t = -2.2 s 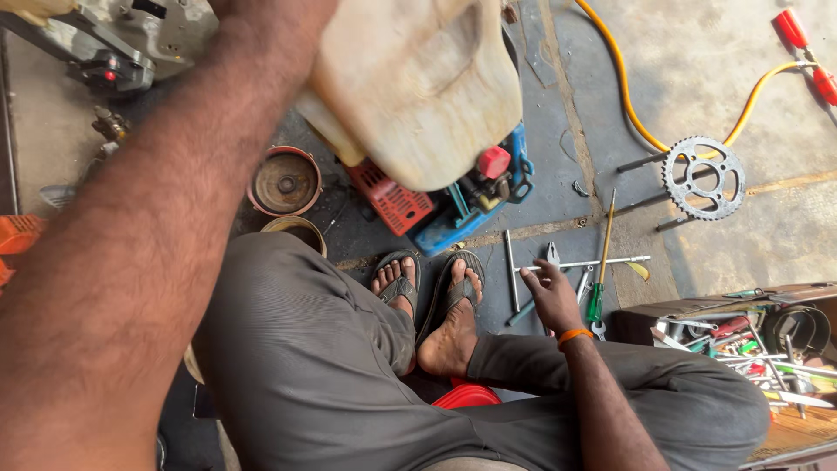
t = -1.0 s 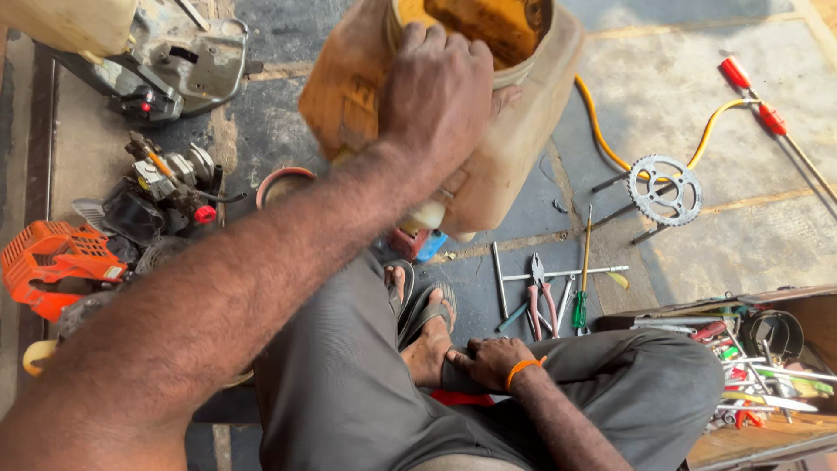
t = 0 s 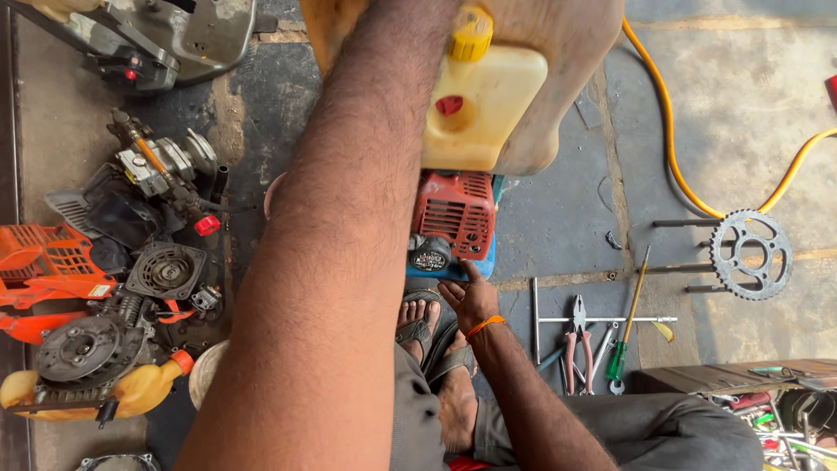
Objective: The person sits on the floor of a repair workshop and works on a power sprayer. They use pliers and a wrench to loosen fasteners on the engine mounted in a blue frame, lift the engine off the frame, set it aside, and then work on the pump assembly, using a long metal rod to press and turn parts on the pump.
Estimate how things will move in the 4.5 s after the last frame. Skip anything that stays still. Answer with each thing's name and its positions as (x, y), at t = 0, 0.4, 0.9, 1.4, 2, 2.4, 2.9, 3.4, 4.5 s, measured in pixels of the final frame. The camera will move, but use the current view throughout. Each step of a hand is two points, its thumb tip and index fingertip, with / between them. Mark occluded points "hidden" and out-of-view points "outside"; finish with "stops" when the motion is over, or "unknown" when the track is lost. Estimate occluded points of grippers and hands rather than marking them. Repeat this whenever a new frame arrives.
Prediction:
power sprayer with plastic tank, red engine and blue frame: (464, 131) (452, 109) (444, 83) (439, 98) (447, 110) stops
small steel open-end wrench: (616, 389) (616, 389) (616, 389) (616, 389) (616, 389) (616, 389) (616, 389) (616, 389) (578, 406)
left hand: (399, 0)/outside (378, 18)/outside (417, 209)/(405, 192) (431, 236)/(414, 218) (405, 240)/(431, 237) (481, 180)/(509, 186) (619, 125)/(641, 141) (641, 81)/(660, 100) (278, 208)/(309, 219)
right hand: (465, 252)/(455, 257) (511, 223)/(508, 228) (513, 177)/(512, 196) (525, 183)/(525, 208) (488, 413)/(513, 387) (476, 409)/(507, 373) outside/(794, 463) (650, 417)/(647, 413) (576, 407)/(589, 405)

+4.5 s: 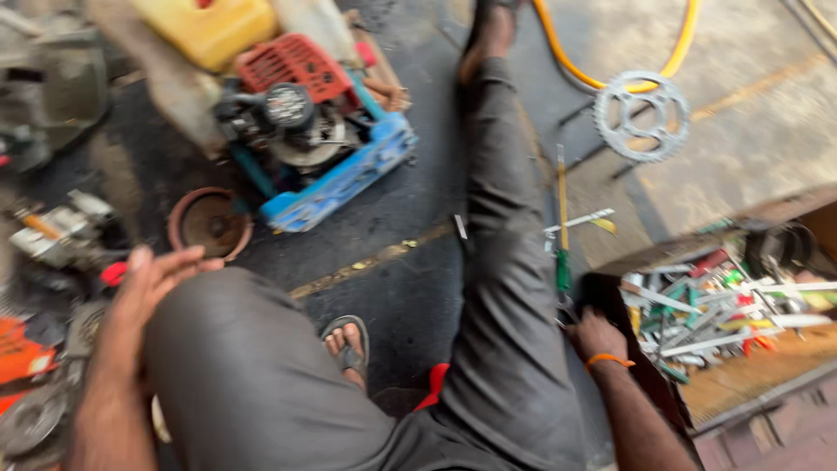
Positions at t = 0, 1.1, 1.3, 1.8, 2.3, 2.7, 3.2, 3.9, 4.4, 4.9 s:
power sprayer with plastic tank, red engine and blue frame: (262, 79) (306, 84) (308, 93) (310, 96) (306, 93) (304, 91) (295, 81) stops
small steel open-end wrench: (565, 323) (396, 237) (382, 221) (378, 219) (378, 215) (378, 214) (366, 230) (423, 188) (359, 236) (405, 197)
left hand: (133, 233)/(192, 234) (343, 224)/(317, 220) (342, 226)/(318, 223) (341, 220)/(318, 227) (340, 224)/(326, 216) (345, 224)/(339, 203) (341, 222)/(338, 195) stops
right hand: (571, 325)/(585, 318) (396, 235)/(388, 238) (384, 221)/(373, 229) (377, 211)/(366, 221) (375, 208)/(365, 217) (375, 208)/(365, 218) (344, 242)/(358, 233) (412, 196)/(429, 188) (351, 235)/(347, 247) (401, 203)/(412, 203)

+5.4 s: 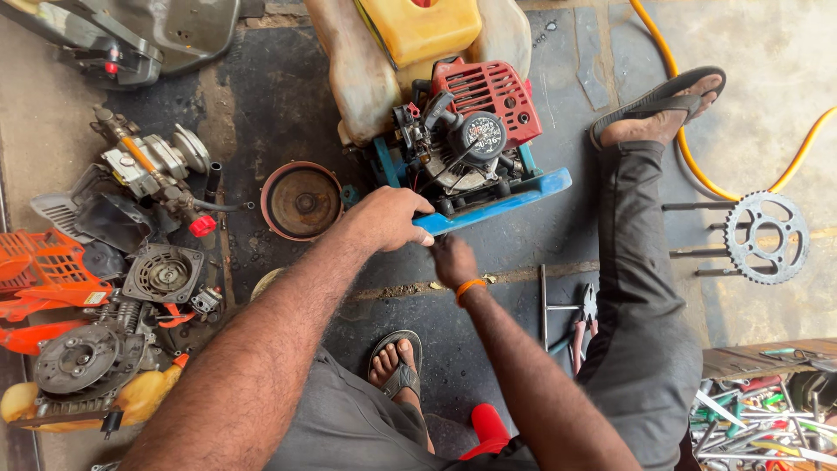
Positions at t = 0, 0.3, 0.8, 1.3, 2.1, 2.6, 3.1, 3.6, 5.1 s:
small steel open-end wrench: (442, 243) (486, 231) (443, 239) (449, 259) (482, 248) (499, 244) (526, 226) (520, 226) (547, 212)
right hand: (427, 238)/(433, 240) (483, 239)/(497, 238) (428, 241)/(429, 243) (444, 255)/(442, 263) (486, 242)/(467, 239) (510, 244)/(494, 240) (528, 221)/(514, 219) (520, 217)/(509, 223) (539, 213)/(545, 205)

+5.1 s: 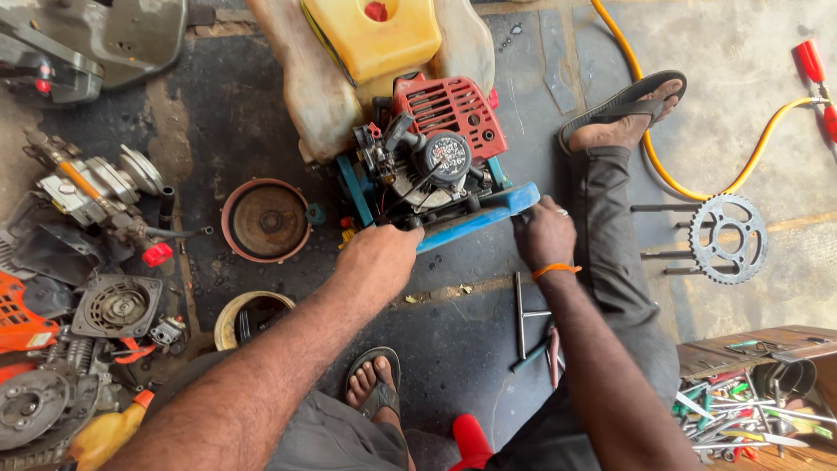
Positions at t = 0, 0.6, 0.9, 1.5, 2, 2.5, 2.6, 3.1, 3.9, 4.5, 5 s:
power sprayer with plastic tank, red engine and blue frame: (396, 98) (394, 93) (393, 91) (390, 89) (387, 86) (394, 93) (392, 92) (407, 111) (413, 123) stops
small steel open-end wrench: (521, 217) (429, 246) (509, 211) (469, 228) (457, 225) (467, 258) (451, 251) (453, 251) (441, 276) hidden hidden
left hand: (401, 254)/(412, 239) (396, 250)/(412, 230) (395, 250)/(415, 231) (397, 250)/(419, 217) (415, 225)/(374, 221) (369, 189)/(355, 200) (365, 192)/(341, 199) (377, 191)/(353, 177) (388, 197)/(365, 182) (376, 192)/(358, 179) (377, 195)/(359, 179)
right hand: (513, 219)/(518, 210) (427, 243)/(422, 246) (509, 213)/(514, 208) (454, 228)/(457, 237) (434, 242)/(448, 249) (461, 266)/(452, 270) (457, 260)/(443, 260) (455, 241)/(433, 241) (430, 268)/(422, 267) (404, 245)/(412, 242) (386, 253)/(410, 235)

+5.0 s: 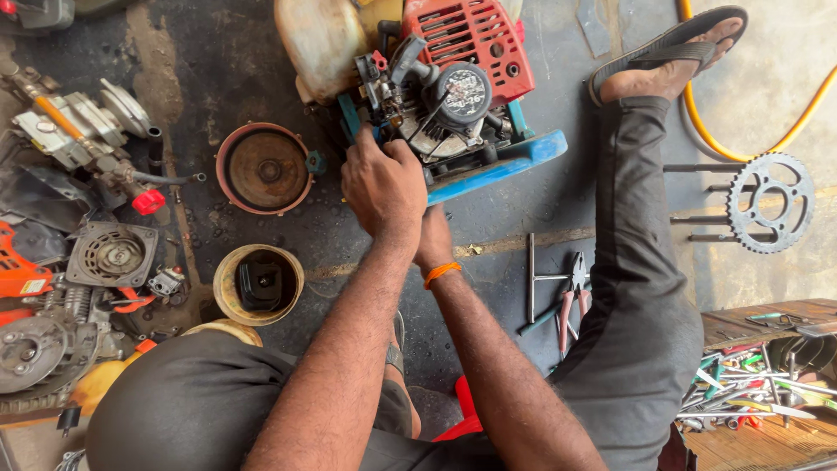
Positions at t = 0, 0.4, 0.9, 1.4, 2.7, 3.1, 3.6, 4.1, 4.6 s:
power sprayer with plastic tank, red engine and blue frame: (418, 63) (417, 62) (415, 59) (415, 39) (397, 1) outside (404, 28) (410, 34) (413, 40)
small steel open-end wrench: hidden hidden hidden hidden (466, 217) (474, 224) (469, 204) stops
left hand: (384, 144)/(364, 126) (389, 143)/(369, 128) (385, 151)/(367, 134) (374, 146)/(355, 130) (347, 143)/(333, 127) (352, 135)/(331, 116) (352, 142)/(326, 140) (354, 144)/(328, 136) (358, 143)/(333, 136)
right hand: (392, 208)/(418, 191) (410, 197)/(419, 190) (392, 203)/(399, 200) (358, 210)/(361, 215) (461, 228)/(462, 233) (475, 227)/(467, 230) (486, 205)/(473, 210) (477, 189)/(461, 197) (465, 192)/(452, 194)

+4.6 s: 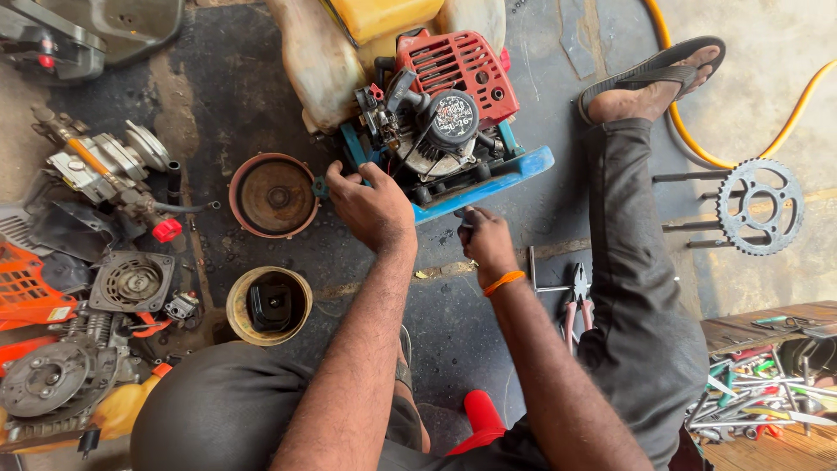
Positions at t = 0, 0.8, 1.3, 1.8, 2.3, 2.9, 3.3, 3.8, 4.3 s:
power sprayer with plastic tank, red engine and blue frame: (408, 72) (402, 65) (395, 59) (403, 60) (390, 39) stops
small steel open-end wrench: (468, 220) (469, 233) (456, 226) (467, 239) (477, 251) (473, 263) (469, 268) (466, 272) (462, 273)
left hand: (362, 168)/(338, 162) (358, 167)/(336, 164) (358, 164)/(336, 161) (363, 168)/(340, 165) (318, 183)/(320, 194) (407, 184)/(420, 179) stops
right hand: (466, 209)/(454, 212) (473, 241)/(471, 244) (460, 215)/(443, 217) (392, 240)/(433, 224) (479, 275)/(473, 273) (480, 289)/(475, 285) (478, 295)/(471, 293) (475, 298)/(469, 296) (468, 293)/(467, 292)

